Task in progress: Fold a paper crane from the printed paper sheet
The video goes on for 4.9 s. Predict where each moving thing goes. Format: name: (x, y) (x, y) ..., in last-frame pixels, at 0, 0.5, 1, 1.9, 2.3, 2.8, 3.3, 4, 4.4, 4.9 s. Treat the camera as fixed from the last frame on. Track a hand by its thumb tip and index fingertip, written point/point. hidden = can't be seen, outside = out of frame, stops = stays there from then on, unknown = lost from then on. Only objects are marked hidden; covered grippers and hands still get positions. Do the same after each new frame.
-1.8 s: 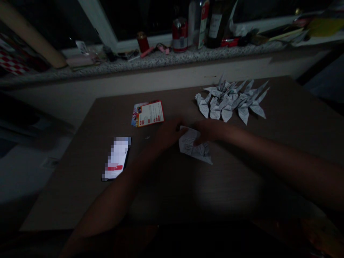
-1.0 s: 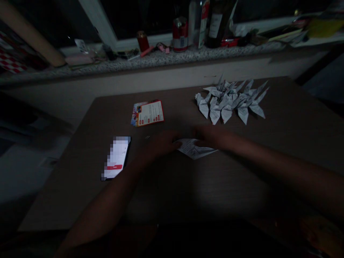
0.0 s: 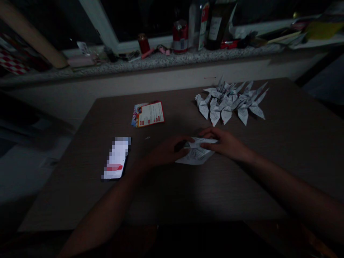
partly folded printed paper sheet: (197, 152) (199, 163) (199, 164) (195, 167) (197, 168) (196, 168) (196, 169) (193, 158) (193, 161) (198, 157)
left hand: (188, 151)/(193, 142) (195, 149)/(194, 148) (197, 150)/(195, 151) (197, 152)/(192, 153) (199, 153)/(194, 154) (197, 152)/(195, 153) (197, 150)/(195, 152) (192, 152)/(191, 146) (191, 154)/(192, 149) (192, 153)/(193, 143)
right hand: (201, 146)/(199, 137) (199, 151)/(198, 142) (199, 148)/(200, 148) (205, 140)/(202, 151) (198, 150)/(197, 151) (199, 149)/(198, 151) (201, 147)/(199, 150) (206, 140)/(207, 145) (201, 150)/(202, 155) (203, 150)/(205, 153)

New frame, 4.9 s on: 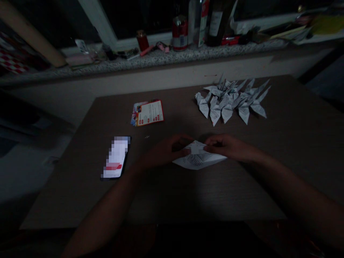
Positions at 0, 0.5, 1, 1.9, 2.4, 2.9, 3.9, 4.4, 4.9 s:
partly folded printed paper sheet: (198, 156) (202, 161) (203, 157) (202, 162) (202, 162) (201, 162) (205, 164) stops
left hand: (191, 153)/(193, 143) (193, 150)/(194, 147) (186, 142)/(187, 139) (186, 140)/(188, 141) (186, 141)/(186, 139) (186, 141)/(187, 139) (188, 140)/(188, 140) (186, 139)/(188, 140) (189, 141)/(190, 141)
right hand: (203, 150)/(205, 153) (198, 151)/(200, 153) (202, 147)/(204, 149) (200, 155)/(198, 155) (201, 157)/(198, 157) (200, 153)/(200, 157) (200, 155)/(201, 158) stops

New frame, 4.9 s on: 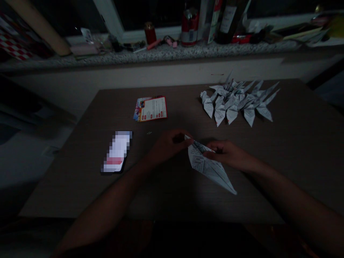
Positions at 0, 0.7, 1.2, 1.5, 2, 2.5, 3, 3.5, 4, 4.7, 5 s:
partly folded printed paper sheet: (207, 163) (208, 164) (209, 164) (208, 165) (208, 166) (210, 166) (209, 171) (209, 164) (211, 165) (202, 158) (200, 161)
left hand: (192, 140)/(193, 140) (190, 140)/(191, 142) (192, 143)/(194, 144) (191, 147)/(192, 147) (191, 148)/(193, 147) (189, 144)/(194, 140) (199, 153)/(200, 155) (191, 150)/(193, 150) (186, 154)/(195, 150) (194, 150)/(192, 150) (195, 150)/(195, 148)
right hand: (203, 155)/(204, 159) (204, 156)/(205, 160) (204, 156)/(205, 160) (203, 157)/(206, 161) (204, 158)/(206, 162) (206, 156)/(210, 160) (202, 158)/(206, 163) (207, 153)/(207, 158) (207, 154)/(207, 158) (203, 150)/(203, 151) (204, 150)/(202, 151)

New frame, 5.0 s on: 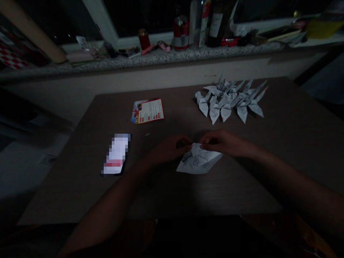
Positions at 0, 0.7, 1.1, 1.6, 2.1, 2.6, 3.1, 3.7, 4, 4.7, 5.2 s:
partly folded printed paper sheet: (198, 158) (196, 144) (198, 144) (198, 150) (200, 152) (198, 152) (197, 147) (197, 144) (197, 141) (195, 150) (196, 147)
left hand: (192, 148)/(192, 146) (185, 144)/(183, 142) (187, 146)/(184, 142) (189, 142)/(188, 136) (188, 146)/(188, 143) (193, 147)/(195, 145) (189, 146)/(192, 141) (190, 141)/(190, 137) (187, 136)/(190, 137) (191, 144)/(192, 144) (190, 144)/(191, 140)
right hand: (201, 148)/(200, 148) (205, 135)/(205, 134) (204, 143)/(203, 142) (203, 144)/(199, 144) (200, 145)/(202, 145) (202, 144)/(200, 144) (200, 146)/(199, 140) (202, 142)/(203, 141) (205, 140)/(204, 138) (201, 147)/(199, 143) (207, 137)/(205, 137)

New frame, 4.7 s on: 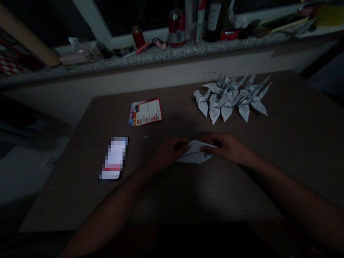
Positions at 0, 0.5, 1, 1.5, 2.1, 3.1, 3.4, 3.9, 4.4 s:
left hand: (191, 147)/(192, 145) (189, 146)/(190, 142) (193, 146)/(191, 145) (193, 147)/(191, 144) (192, 150)/(194, 147) (191, 149)/(190, 143) (186, 144)/(187, 140) (186, 160)/(195, 151) (185, 160)/(196, 151)
right hand: (201, 149)/(199, 145) (207, 139)/(205, 138) (207, 135)/(202, 137) (206, 135)/(205, 140) (207, 134)/(205, 136) (208, 134)/(204, 139) (207, 135)/(207, 138) (208, 136)/(204, 132) (199, 162)/(190, 141)

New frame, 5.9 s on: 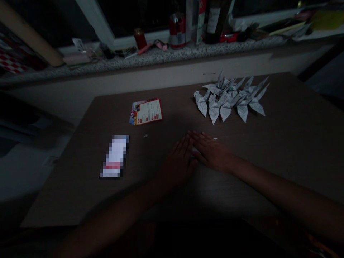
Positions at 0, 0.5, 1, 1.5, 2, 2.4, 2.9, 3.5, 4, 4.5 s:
left hand: (197, 161)/(193, 142) (190, 163)/(189, 145) (185, 158)/(188, 144) (181, 153)/(185, 148) (180, 150)/(185, 140) (183, 153)/(185, 148) (186, 155)/(187, 142) (187, 153)/(184, 150) (185, 158)/(191, 157) (187, 165)/(191, 159)
right hand: (193, 153)/(186, 137) (203, 149)/(199, 130) (205, 153)/(197, 143) (208, 147)/(202, 144) (205, 139)/(200, 134) (201, 148)/(193, 141) (197, 154)/(191, 144) (201, 150)/(202, 151) (202, 162)/(196, 158) (202, 165)/(199, 164)

